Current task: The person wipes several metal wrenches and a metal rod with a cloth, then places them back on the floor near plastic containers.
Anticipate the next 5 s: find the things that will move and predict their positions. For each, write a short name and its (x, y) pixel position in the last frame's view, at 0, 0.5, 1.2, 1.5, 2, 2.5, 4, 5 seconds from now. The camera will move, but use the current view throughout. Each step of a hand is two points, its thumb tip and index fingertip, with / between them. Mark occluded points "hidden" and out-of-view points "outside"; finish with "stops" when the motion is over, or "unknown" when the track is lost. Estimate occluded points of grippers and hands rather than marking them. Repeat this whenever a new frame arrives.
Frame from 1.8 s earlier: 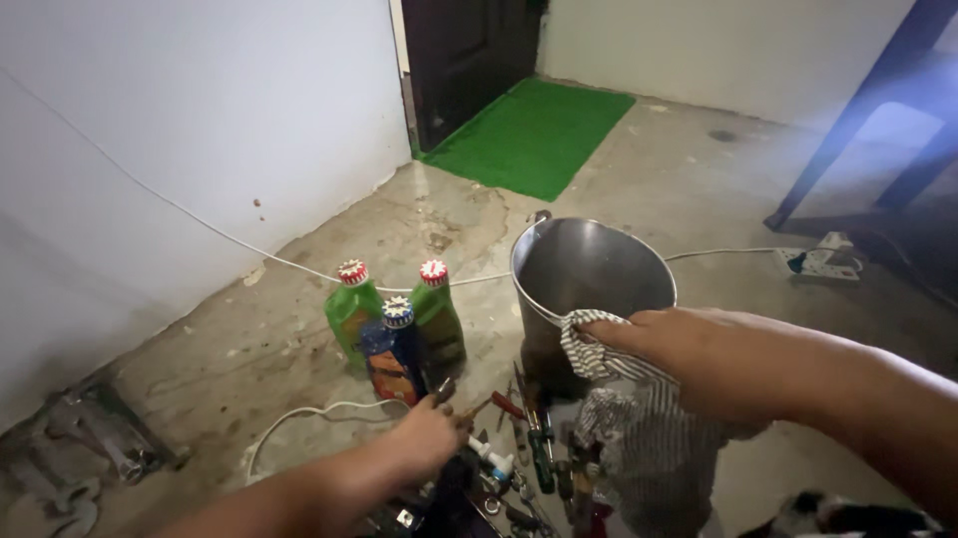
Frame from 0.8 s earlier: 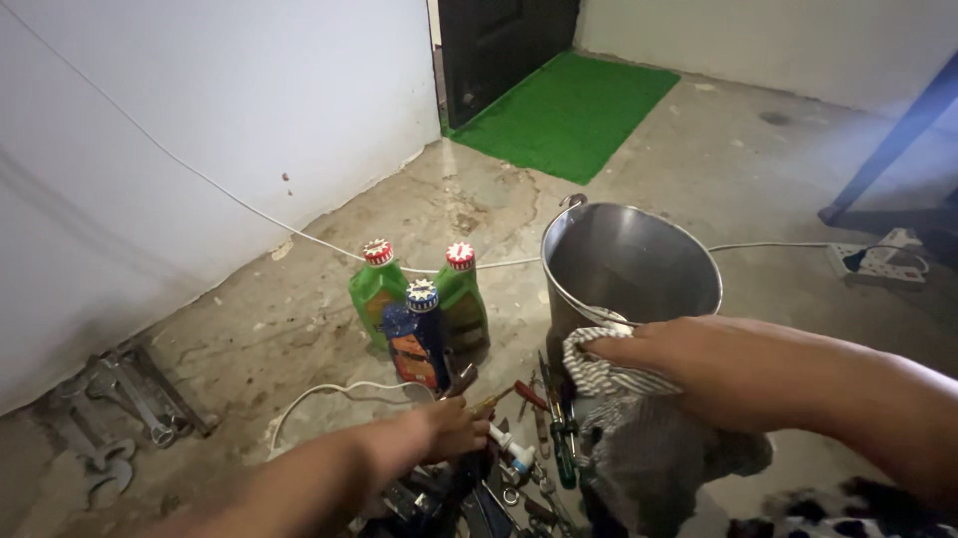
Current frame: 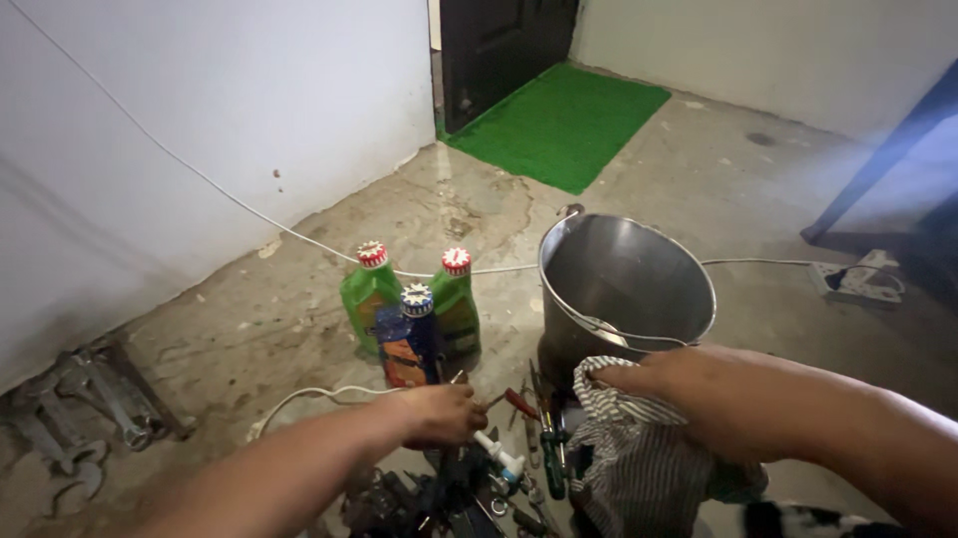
striped cloth: (641, 456) (646, 457) (661, 434) (670, 415) (689, 389) (677, 386) (639, 392) (616, 389)
dark metal rod: (446, 466) (463, 411) (604, 307) (602, 249) (630, 245) (583, 300) (562, 307) (527, 349)
left hand: (454, 435)/(451, 433) (478, 367)/(464, 362) (577, 264)/(587, 268) (548, 188)/(553, 200) (584, 214)/(588, 221) (557, 287)/(552, 288) (549, 261)/(514, 301) (557, 352)/(539, 367)
right hand: (692, 435)/(599, 378) (692, 453)/(597, 381) (613, 398)/(609, 312) (614, 334)/(624, 359) (629, 291)/(656, 303) (616, 330)/(623, 304) (612, 269)/(657, 328) (589, 304)/(619, 316)

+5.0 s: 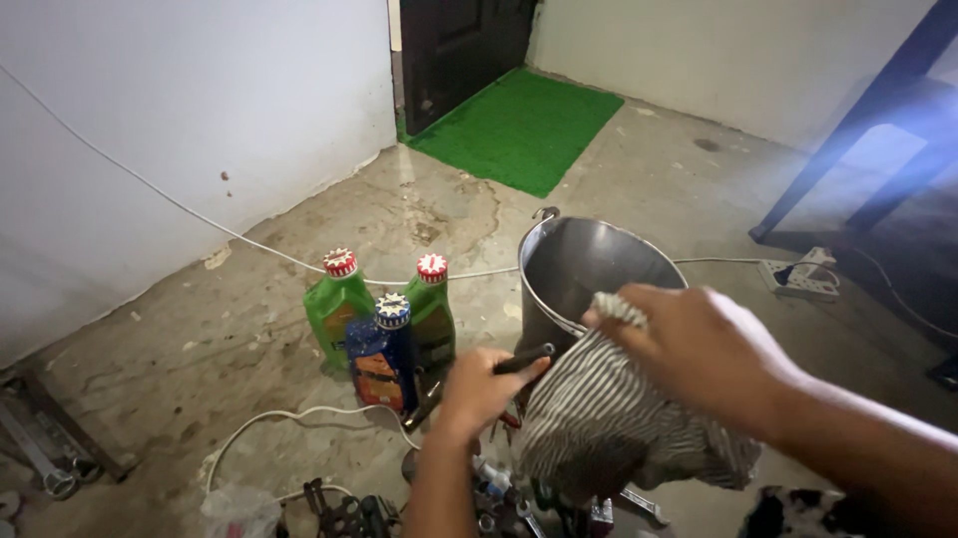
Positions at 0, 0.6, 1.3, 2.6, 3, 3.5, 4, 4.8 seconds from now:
striped cloth: (614, 411) (634, 401) (676, 463) (679, 404) (659, 463) (704, 527) (686, 527) (695, 522)
dark metal rod: (506, 365) (575, 292) (559, 341) (558, 324) (564, 321) (569, 367) (539, 367) (498, 414)
left hand: (539, 367)/(518, 383) (506, 231)/(521, 287) (480, 275)/(482, 321) (490, 205)/(488, 277) (526, 240)/(513, 295) (522, 311)/(511, 340) (496, 314)/(490, 338) (416, 350)/(410, 376)
right hand: (583, 320)/(611, 331) (611, 286)/(598, 294) (565, 352)/(575, 375) (688, 249)/(672, 280) (584, 287)/(536, 329) (557, 357)/(580, 421) (542, 394)/(544, 396) (548, 424)/(602, 461)

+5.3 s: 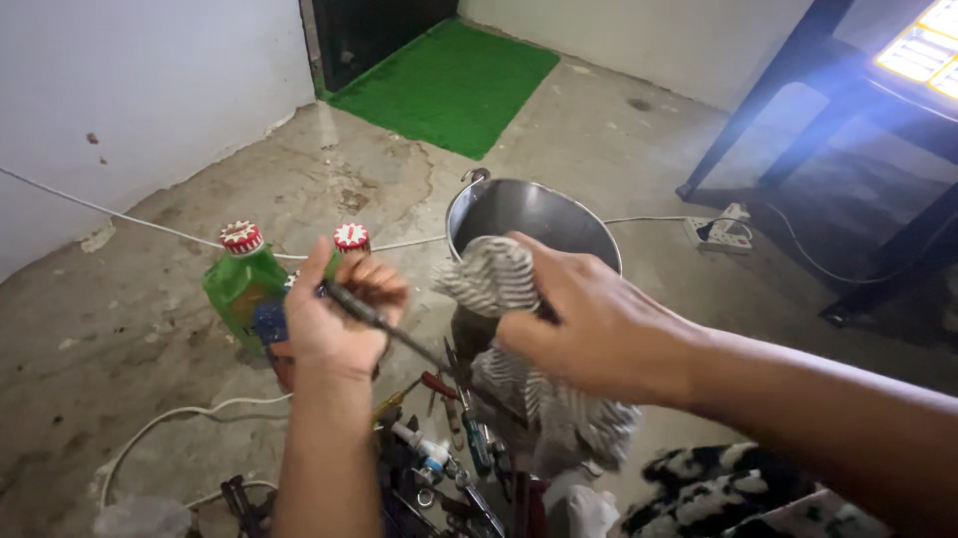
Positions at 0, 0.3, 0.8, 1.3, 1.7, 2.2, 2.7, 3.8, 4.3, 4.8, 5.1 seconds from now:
striped cloth: (546, 374) (463, 373) (530, 396) (564, 425) (516, 448) (530, 454) (530, 431) (554, 445) (568, 436) (575, 379) (582, 400)
dark metal rod: (419, 351) (470, 350) (553, 246) (515, 245) (448, 286) (443, 292) (431, 296) (453, 226) (455, 227) (433, 236) (453, 230)
left hand: (316, 246)/(337, 280) (365, 205)/(416, 218) (421, 218)/(446, 219) (471, 198)/(493, 185) (354, 200)/(355, 214) (340, 217)/(347, 222) (317, 226)/(327, 222) (471, 224)/(474, 236) (447, 230)/(460, 205) (465, 211)/(447, 241) (478, 226)/(474, 214)
right hand: (511, 327)/(492, 278) (519, 417)/(442, 409) (531, 265)/(533, 260) (496, 263)/(504, 270) (447, 320)/(471, 337) (450, 326)/(476, 336) (455, 326)/(476, 365) (515, 317)/(515, 326) (519, 297)/(509, 333) (553, 320)/(545, 266) (538, 311)/(550, 282)

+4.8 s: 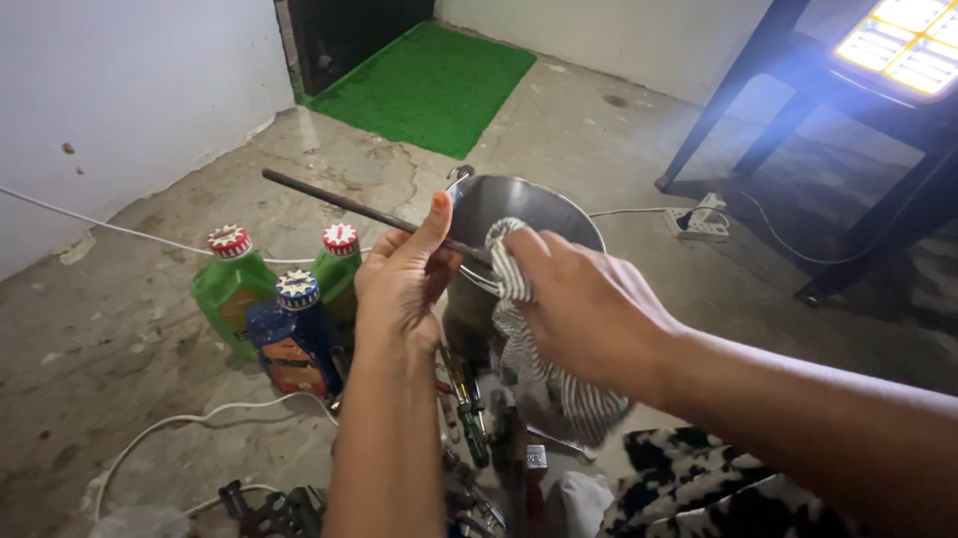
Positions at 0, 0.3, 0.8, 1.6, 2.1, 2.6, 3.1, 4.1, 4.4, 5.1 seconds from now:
striped cloth: (546, 359) (554, 379) (561, 401) (527, 359) (391, 344) (48, 370) outside outside (5, 422) (57, 431)
dark metal rod: (407, 227) (427, 221) (458, 193) (399, 186) (189, 181) outside outside outside outside outside
left hand: (438, 203)/(422, 233) (451, 216)/(447, 207) (453, 216)/(461, 180) (444, 205)/(457, 186) (232, 194)/(249, 181) outside outside outside outside outside
right hand: (524, 303)/(515, 252) (510, 296)/(522, 269) (496, 266)/(488, 333) (467, 209)/(461, 239) (291, 222)/(308, 251) outside/(41, 190) outside outside/(0, 311) (55, 381)/(34, 322) (99, 397)/(85, 325)

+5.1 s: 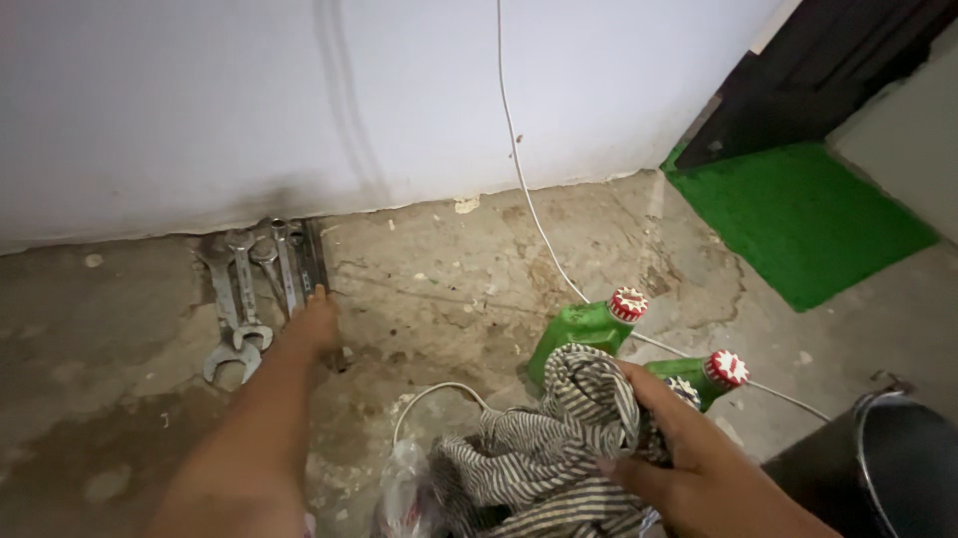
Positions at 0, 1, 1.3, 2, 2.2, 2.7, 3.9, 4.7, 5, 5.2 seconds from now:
striped cloth: (546, 456) outside outside outside outside outside outside outside outside outside
dark metal rod: (325, 291) (390, 350) stops
left hand: (336, 336)/(327, 297) (573, 340)/(522, 293) (782, 421)/(728, 346) outside/(813, 498) outside/(802, 529) outside outside outside outside outside
right hand: (603, 464)/(601, 373) outside/(903, 513) outside outside outside outside outside outside outside outside

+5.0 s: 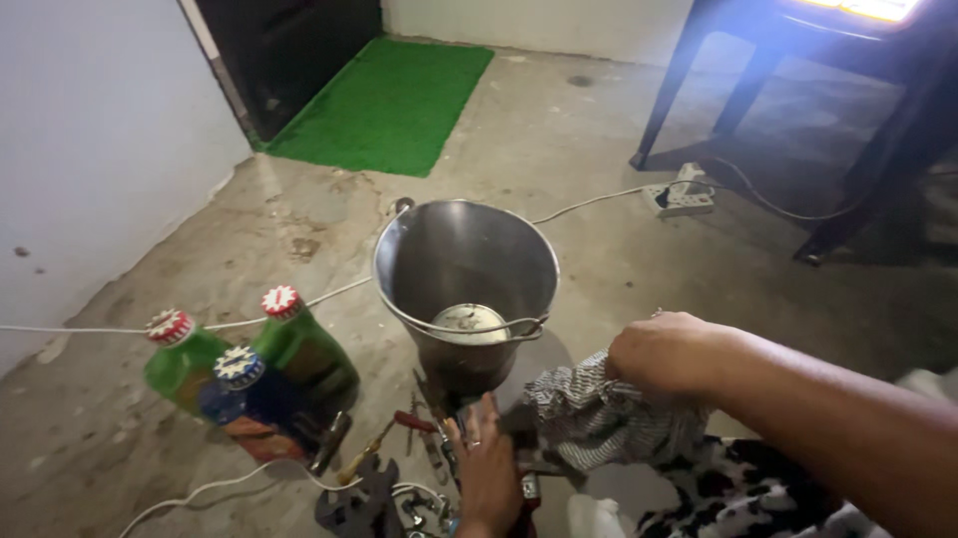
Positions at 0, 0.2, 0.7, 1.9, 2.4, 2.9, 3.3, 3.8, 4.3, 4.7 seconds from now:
striped cloth: (614, 415) (610, 420) (544, 413) (479, 459) (462, 443) (473, 433) (375, 430) (176, 508) (126, 536) (46, 530)
orange-handled knife: hidden hidden (375, 431) (361, 487) (384, 489) (387, 468) (136, 410) outside outside outside
left hand: (512, 467)/(504, 444) (507, 453)/(495, 430) (428, 427)/(417, 419) (375, 505)/(362, 503) (403, 528)/(367, 515) (369, 489)/(364, 488) (185, 392)/(206, 400) outside outside outside
right hand: (655, 387)/(616, 386) (638, 384)/(603, 382) (589, 383)/(551, 384) (487, 390)/(431, 389) (424, 368)/(367, 347) (445, 362)/(398, 348) (248, 308)/(266, 299) (20, 379)/outside outside outside

